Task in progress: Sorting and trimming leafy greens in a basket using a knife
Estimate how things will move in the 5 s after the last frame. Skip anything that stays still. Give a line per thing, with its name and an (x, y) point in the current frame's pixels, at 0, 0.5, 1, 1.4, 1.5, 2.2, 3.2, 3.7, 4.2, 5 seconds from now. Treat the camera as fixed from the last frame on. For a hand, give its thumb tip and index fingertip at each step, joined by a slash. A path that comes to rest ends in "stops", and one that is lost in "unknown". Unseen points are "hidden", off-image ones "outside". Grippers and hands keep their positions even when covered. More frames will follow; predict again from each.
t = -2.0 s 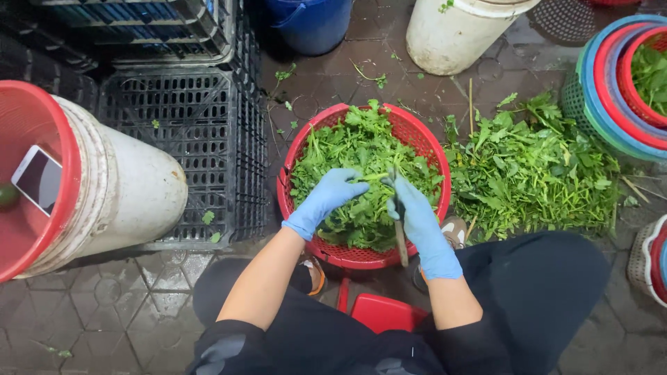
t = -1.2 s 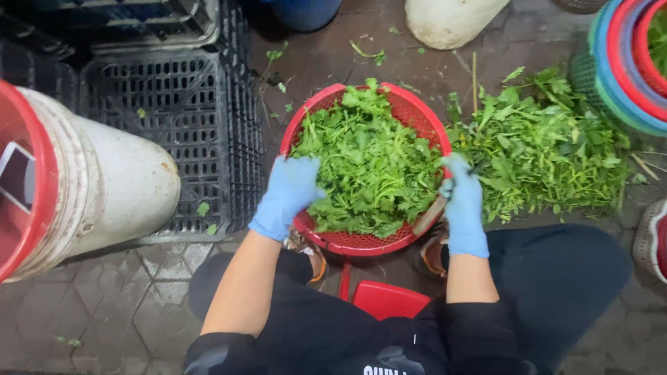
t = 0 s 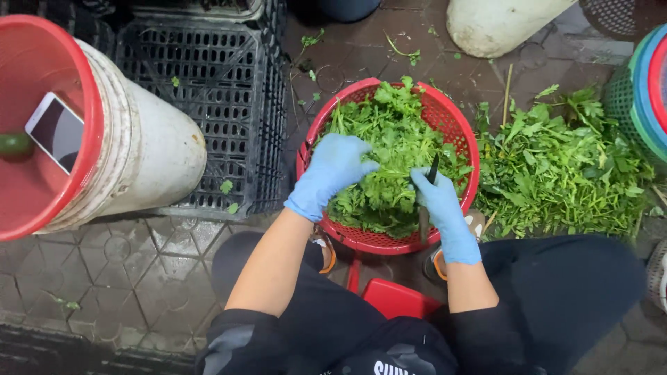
knife with wooden handle: (427, 198) (432, 204) (426, 208) (519, 197) (512, 199) (394, 217) (405, 192) (489, 173) (475, 165) (517, 190)
left hand: (378, 167)/(372, 149) (397, 167)/(395, 156) (401, 169)/(399, 159) (397, 145)/(386, 142) (383, 142)/(378, 125) (346, 143)/(335, 117) (361, 144)/(353, 121) (374, 143)/(354, 133) (370, 156)/(359, 130) (393, 144)/(384, 128)
right hand: (410, 172)/(411, 177) (463, 161)/(420, 166) (428, 170)/(425, 165) (577, 191)/(550, 166) (576, 195)/(547, 163) (367, 209)/(372, 206) (376, 190)/(376, 190) (463, 161)/(458, 154) (447, 156)/(443, 150) (576, 166)/(562, 160)

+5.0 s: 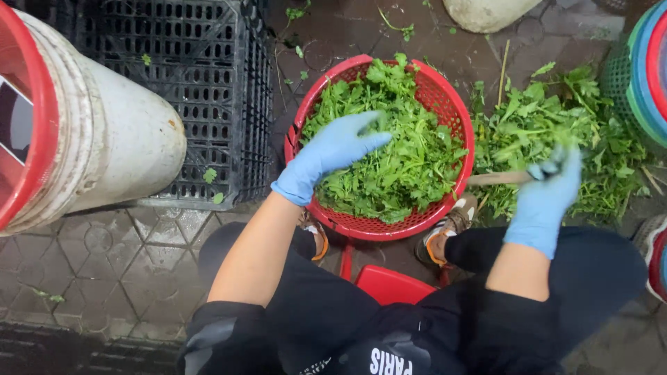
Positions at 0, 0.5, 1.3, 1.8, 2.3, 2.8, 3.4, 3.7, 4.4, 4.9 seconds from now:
knife with wooden handle: (516, 177) (489, 180) (457, 182) (438, 185) (450, 186) (434, 198) (423, 196) (418, 192) (421, 207) (443, 201)
bunch of leafy greens: (386, 144) (386, 144) (378, 141) (371, 147) (375, 142) (381, 143) (389, 148) (384, 144) stops
left hand: (389, 130)/(378, 112) (358, 139)/(347, 113) (332, 116)/(320, 107) (345, 191)/(346, 194) (343, 212)/(345, 197) (359, 186)/(359, 170) (366, 192)/(361, 122) (397, 191)/(388, 149) (391, 171)/(380, 174) (425, 164)/(415, 163)
right hand: (579, 152)/(565, 146) (348, 190)/(361, 188) (448, 133)/(455, 139) (433, 146)/(438, 153) (449, 147)/(448, 151) (419, 165)/(418, 165) (400, 166)/(402, 166) (402, 161)/(403, 166) (409, 168)/(407, 151) (447, 156)/(447, 144)

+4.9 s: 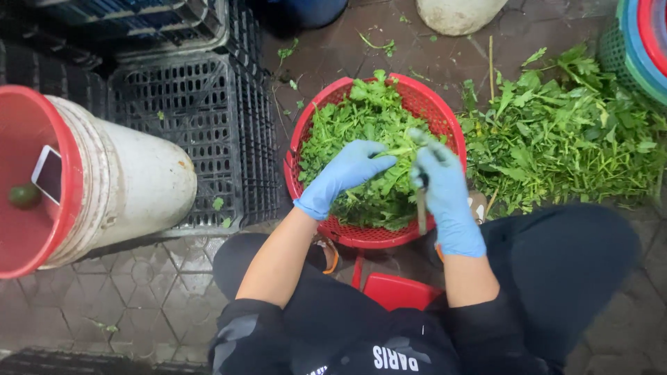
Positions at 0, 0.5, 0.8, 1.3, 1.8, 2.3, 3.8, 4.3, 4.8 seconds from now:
knife with wooden handle: (421, 193) (417, 192) (390, 213) (396, 199) (481, 184) hidden (460, 199) (445, 189) (440, 195)
bunch of leafy greens: (373, 151) (373, 151) (373, 151) (373, 151) (373, 151) (373, 157) (380, 169) stops
left hand: (396, 160)/(392, 162) (332, 182)/(326, 156) (312, 166)/(303, 139) (316, 164)/(307, 143) (300, 158)/(291, 139) (314, 183)/(307, 184) (305, 160)/(297, 151) (311, 160)/(314, 172) (350, 162)/(340, 169)
right hand: (417, 150)/(416, 139) (415, 144)/(412, 152) (354, 205)/(367, 203) (360, 201)/(370, 199) (490, 142)/(485, 146) (452, 176)/(465, 175) (453, 146)/(457, 144) (415, 132)/(430, 145) (455, 139)/(433, 143)

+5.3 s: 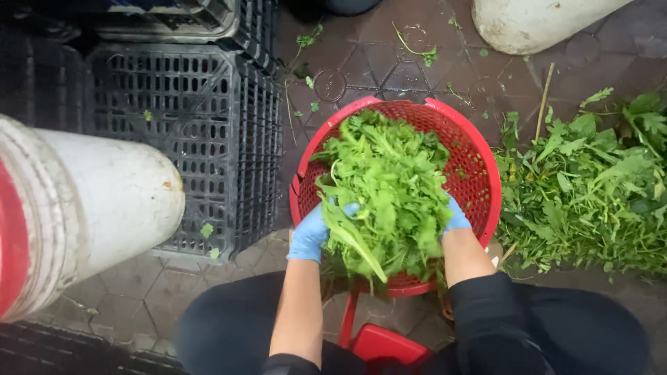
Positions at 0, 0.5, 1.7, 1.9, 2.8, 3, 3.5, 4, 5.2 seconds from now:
knife with wooden handle: hidden hidden (460, 237) (460, 247) (440, 221) (425, 212) (370, 203) hidden (443, 285)
bunch of leafy greens: (386, 198) (389, 190) (393, 184) (394, 191) (395, 183) stops
left hand: (382, 202)/(365, 183) (386, 211)/(381, 190) (368, 211)/(352, 181) (362, 234)/(354, 199) (315, 226)/(311, 181) (292, 207)/(286, 165) (292, 203)/(284, 162) (281, 190)/(273, 154) (395, 214)/(397, 202)
right hand: (449, 136)/(442, 143) (444, 154)/(455, 155) (445, 198)/(449, 188) (443, 216)/(450, 201) (423, 212)/(433, 206) (417, 215)/(424, 208) (351, 199)/(359, 190) (336, 196)/(345, 189) (448, 239)/(442, 214)

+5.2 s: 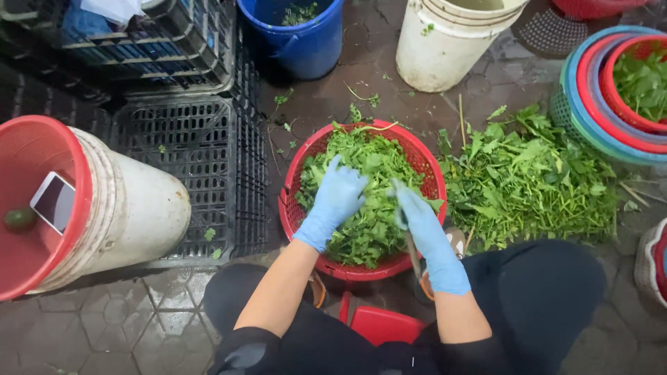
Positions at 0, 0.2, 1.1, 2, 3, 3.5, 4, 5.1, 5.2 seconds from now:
knife with wooden handle: (407, 234) (404, 236) (461, 215) (376, 227) (412, 224) (452, 216) (373, 231) (366, 224) (366, 222)
left hand: (363, 195)/(363, 184) (365, 189)/(365, 188) (348, 184)/(347, 152) (313, 184)/(307, 162) (396, 192)/(396, 184) (337, 184)/(332, 164) (317, 182)/(311, 162) (334, 180)/(327, 163) (331, 180)/(324, 163)
right hand: (401, 193)/(395, 182) (383, 202)/(385, 186) (502, 188)/(491, 187) (346, 223)/(354, 217) (417, 184)/(414, 174) (471, 184)/(464, 179) (350, 228)/(351, 231) (344, 224)/(342, 227) (345, 224)/(346, 227)

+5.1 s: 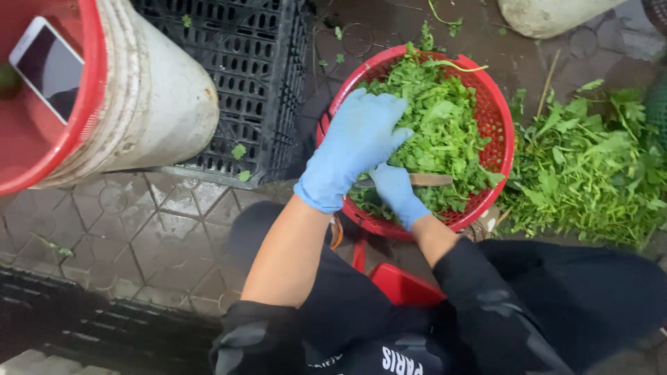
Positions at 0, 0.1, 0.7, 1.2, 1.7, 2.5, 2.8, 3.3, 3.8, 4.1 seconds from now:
knife with wooden handle: (404, 181) (402, 177) (460, 190) (439, 187) (405, 188) (542, 201) (521, 207) (461, 191) (454, 191) (464, 187)
bunch of leafy greens: (422, 135) (422, 135) (422, 135) (422, 135) (422, 135) (422, 135) (422, 135) (406, 142) (412, 140) (419, 137)
left hand: (409, 132)/(403, 106) (405, 131)/(399, 105) (401, 130)/(397, 104) (400, 133)/(395, 103) (393, 120)/(385, 90) (398, 139)/(388, 116) (388, 141)/(378, 123) (363, 153)/(334, 158) (404, 143)/(384, 160) (402, 150)/(389, 155)
right hand: (380, 175)/(375, 176) (379, 173)/(378, 177) (443, 164)/(449, 162) (411, 173)/(421, 170) (374, 176)/(379, 177) (551, 173)/(555, 173) (536, 170)/(532, 171) (468, 143)/(472, 146) (452, 152)/(451, 168) (462, 146)/(458, 158)

